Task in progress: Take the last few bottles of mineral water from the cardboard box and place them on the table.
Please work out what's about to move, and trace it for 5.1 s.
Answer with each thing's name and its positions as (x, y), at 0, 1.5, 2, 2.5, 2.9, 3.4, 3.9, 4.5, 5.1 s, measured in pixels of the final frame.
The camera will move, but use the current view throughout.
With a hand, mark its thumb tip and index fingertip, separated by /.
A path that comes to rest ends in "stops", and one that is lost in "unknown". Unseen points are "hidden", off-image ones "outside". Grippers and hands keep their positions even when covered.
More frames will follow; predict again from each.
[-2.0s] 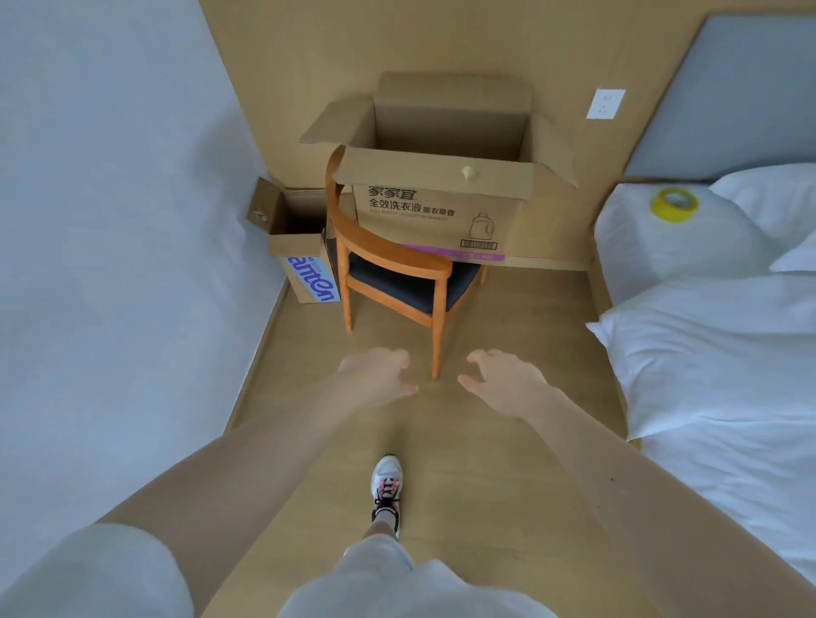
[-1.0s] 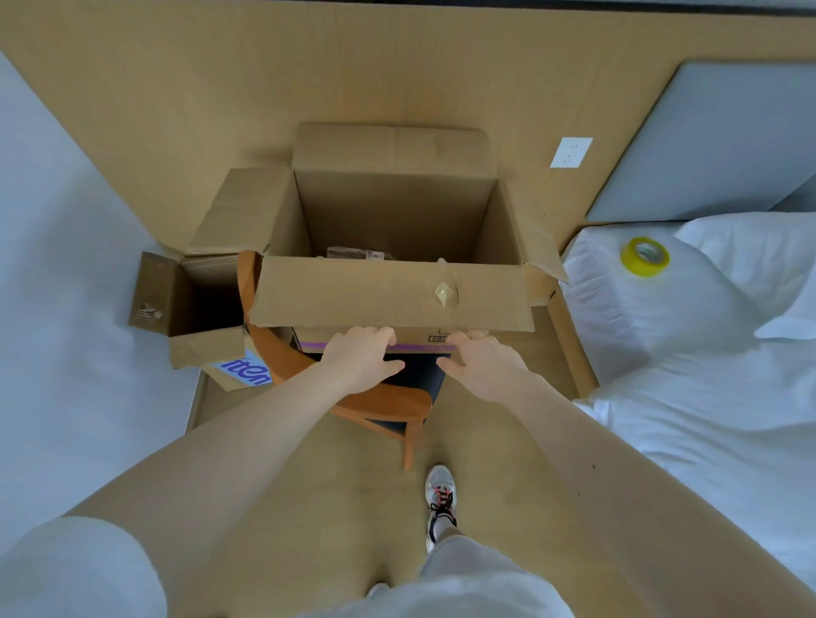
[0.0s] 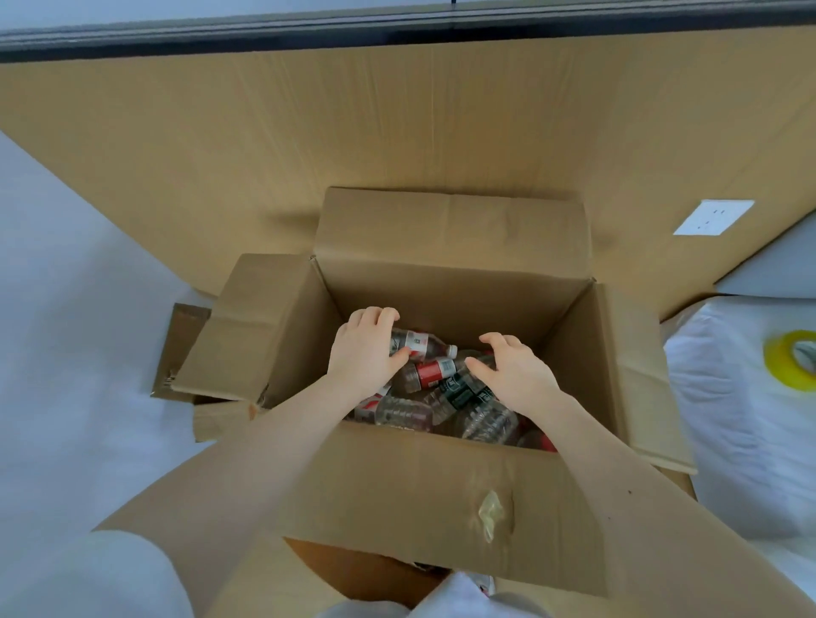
clear water bottle with white cap and red-white label: (408, 344) (413, 359) (392, 359) (381, 358) (387, 361) (389, 366) (383, 349) (412, 314) (779, 474)
clear water bottle with white cap and red-white label: (389, 410) (389, 410) (389, 409) (400, 412) (427, 414) (432, 410) (463, 384) (539, 344) outside
left hand: (408, 339)/(396, 310) (381, 384)/(388, 361) (388, 372)/(382, 344) (379, 372)/(372, 345) (387, 372)/(377, 347) (391, 380)/(379, 355) (391, 358)/(378, 340) (425, 311)/(411, 311) outside/(803, 483)
right hand: (467, 354)/(480, 330) (416, 391)/(420, 374) (402, 411)/(405, 390) (410, 422)/(406, 387) (443, 428)/(432, 386) (438, 414)/(431, 383) (462, 397)/(470, 356) (520, 366)/(571, 335) outside

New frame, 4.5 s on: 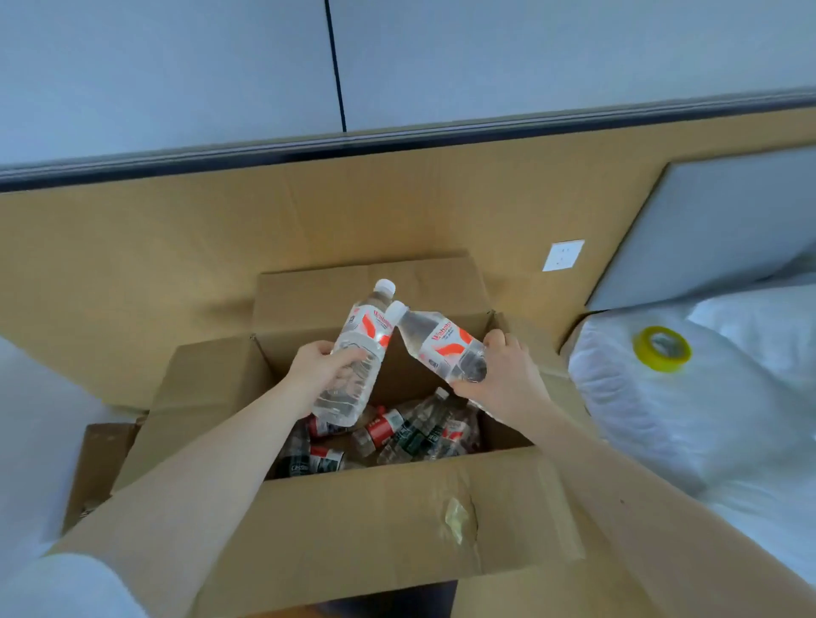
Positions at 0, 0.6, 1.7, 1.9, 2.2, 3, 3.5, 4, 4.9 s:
clear water bottle with white cap and red-white label: (356, 357) (600, 370) hidden hidden hidden hidden hidden hidden hidden
clear water bottle with white cap and red-white label: (462, 358) (737, 387) hidden hidden hidden hidden hidden hidden hidden
left hand: (366, 351)/(354, 356) (626, 373)/(620, 378) unknown
right hand: (451, 377)/(482, 345) (699, 392)/(741, 357) unknown

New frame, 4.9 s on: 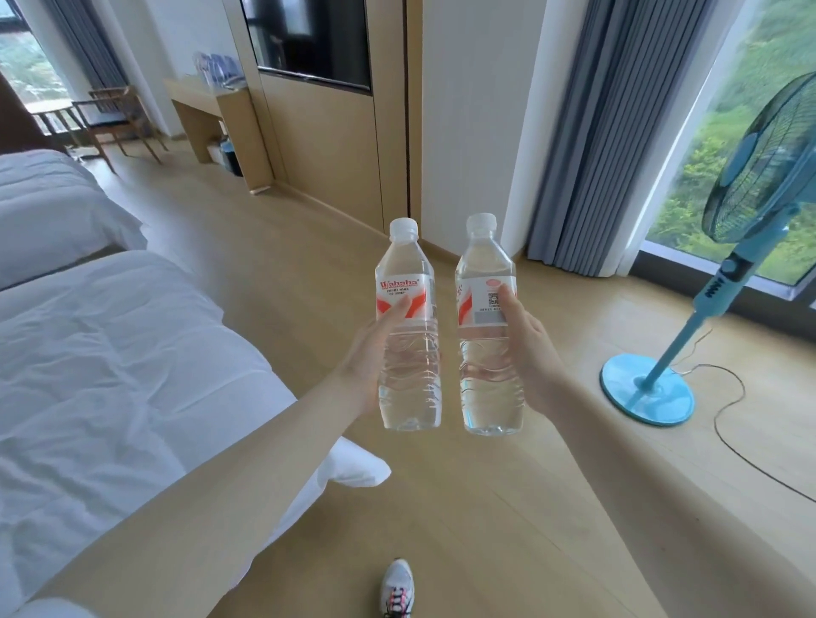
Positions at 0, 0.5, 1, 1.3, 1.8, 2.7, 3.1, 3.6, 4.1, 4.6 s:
clear water bottle with white cap and red-white label: (407, 329) (386, 224) (413, 194) (433, 173) (399, 166) (309, 137) (295, 121) (284, 119) (250, 119) (219, 116)
clear water bottle with white cap and red-white label: (487, 329) (436, 216) (459, 180) (470, 167) (430, 158) (336, 126) (318, 108) (307, 107) (275, 109) (244, 107)
left hand: (418, 304)/(433, 328) (392, 197)/(410, 217) (419, 174)/(423, 188) (439, 155)/(438, 165) (400, 147)/(401, 161) (308, 122)/(311, 130) (295, 106)/(296, 118) (288, 101)/(283, 122) (250, 103)/(254, 121) (216, 101)/(228, 118)
right hand: (495, 284)/(466, 319) (439, 183)/(421, 211) (460, 154)/(446, 176) (471, 139)/(457, 165) (428, 135)/(421, 158) (331, 107)/(329, 128) (312, 83)/(313, 117) (302, 87)/(298, 109) (269, 99)/(271, 108) (239, 93)/(238, 107)

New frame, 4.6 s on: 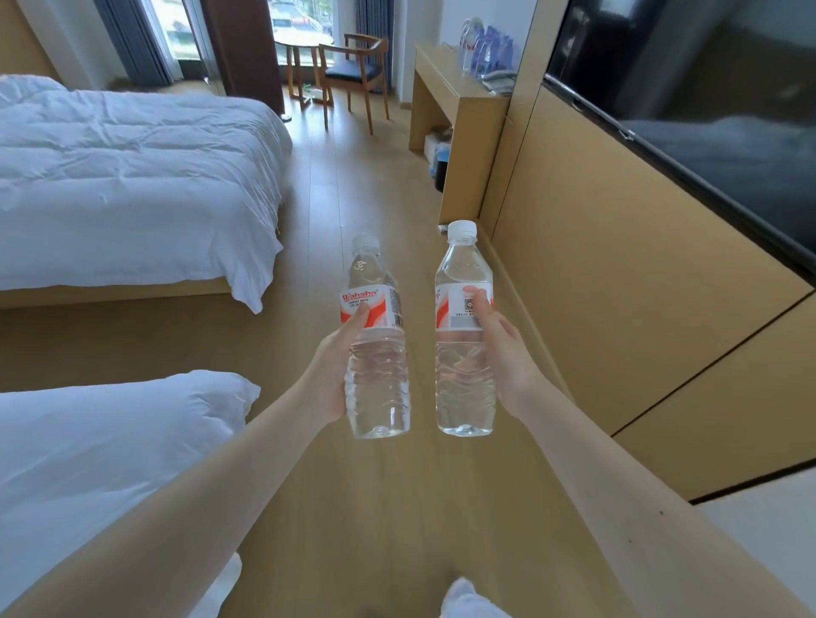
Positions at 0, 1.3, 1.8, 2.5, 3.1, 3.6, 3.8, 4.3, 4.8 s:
clear water bottle with white cap and red-white label: (374, 340) (428, 148) (391, 108) (376, 81) (386, 66) (376, 48) (371, 40) (361, 38) (367, 27)
clear water bottle with white cap and red-white label: (464, 333) (469, 161) (428, 113) (404, 76) (412, 60) (401, 45) (392, 35) (381, 30) (385, 24)
left hand: (382, 309)/(404, 330) (440, 131)/(449, 150) (398, 92)/(409, 106) (384, 60)/(386, 82) (392, 50)/(391, 67) (383, 33)/(385, 49) (376, 24)/(379, 42) (366, 22)/(369, 41) (373, 14)/(373, 29)
right hand: (474, 289)/(450, 313) (467, 140)/(462, 150) (426, 93)/(426, 107) (401, 53)/(395, 73) (411, 41)/(405, 56) (400, 29)/(397, 43) (392, 21)/(387, 30) (379, 17)/(376, 28) (384, 11)/(380, 25)

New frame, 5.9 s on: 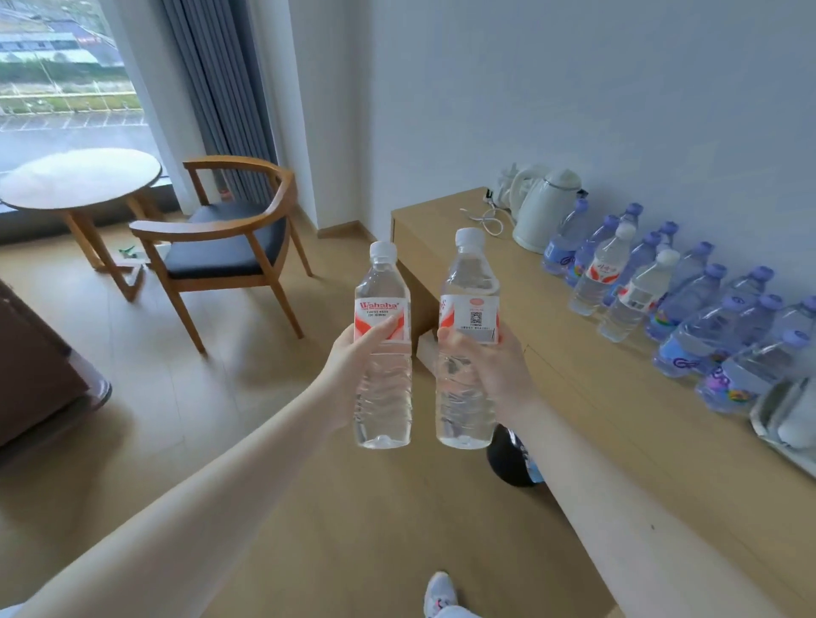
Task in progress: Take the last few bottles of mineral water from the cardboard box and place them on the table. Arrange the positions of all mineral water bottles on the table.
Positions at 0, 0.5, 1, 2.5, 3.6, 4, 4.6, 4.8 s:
clear water bottle with white cap and red-white label: (383, 348) (437, 234) (500, 173) (537, 215) (538, 215) (539, 221) stops
clear water bottle with white cap and red-white label: (468, 342) (496, 234) (545, 186) (560, 241) stops
left hand: (399, 317)/(398, 324) (454, 212)/(447, 231) (519, 165)/(505, 174) (538, 235)/(540, 222) (534, 237)/(542, 219) (532, 242)/(541, 226) (516, 270)/(524, 261) (535, 325)/(549, 317)
right hand: (438, 334)/(446, 317) (476, 230)/(479, 227) (523, 185)/(540, 189) (540, 247)/(565, 246) (540, 256)/(563, 257) (540, 255)/(565, 255) (541, 288)/(566, 305) (551, 349)/(581, 374)

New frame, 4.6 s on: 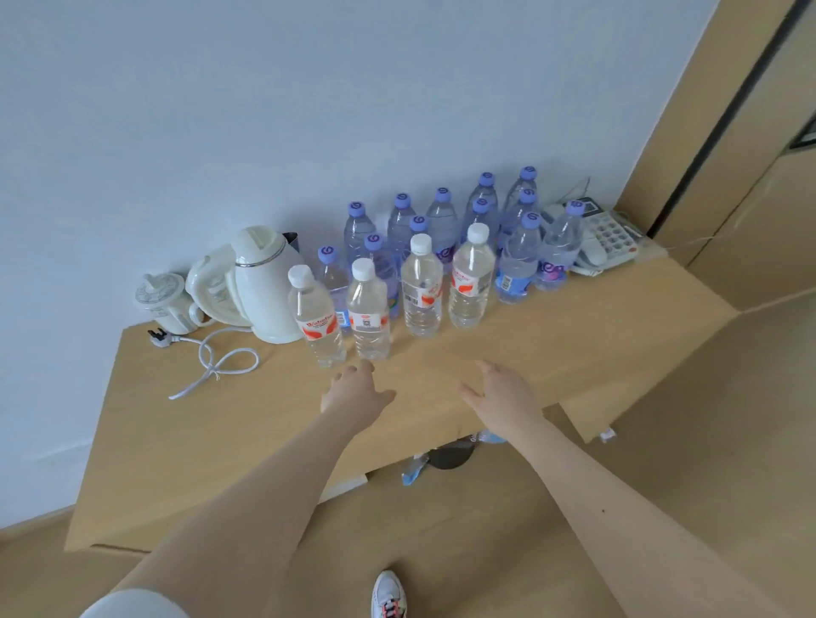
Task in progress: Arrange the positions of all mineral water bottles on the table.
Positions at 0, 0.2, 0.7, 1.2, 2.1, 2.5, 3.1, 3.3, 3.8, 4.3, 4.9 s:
left hand: (392, 388)/(368, 365) (520, 418)/(496, 389) outside outside outside outside outside outside outside outside outside
right hand: (458, 378)/(478, 358) (597, 428)/(613, 404) outside outside outside outside outside outside outside outside outside

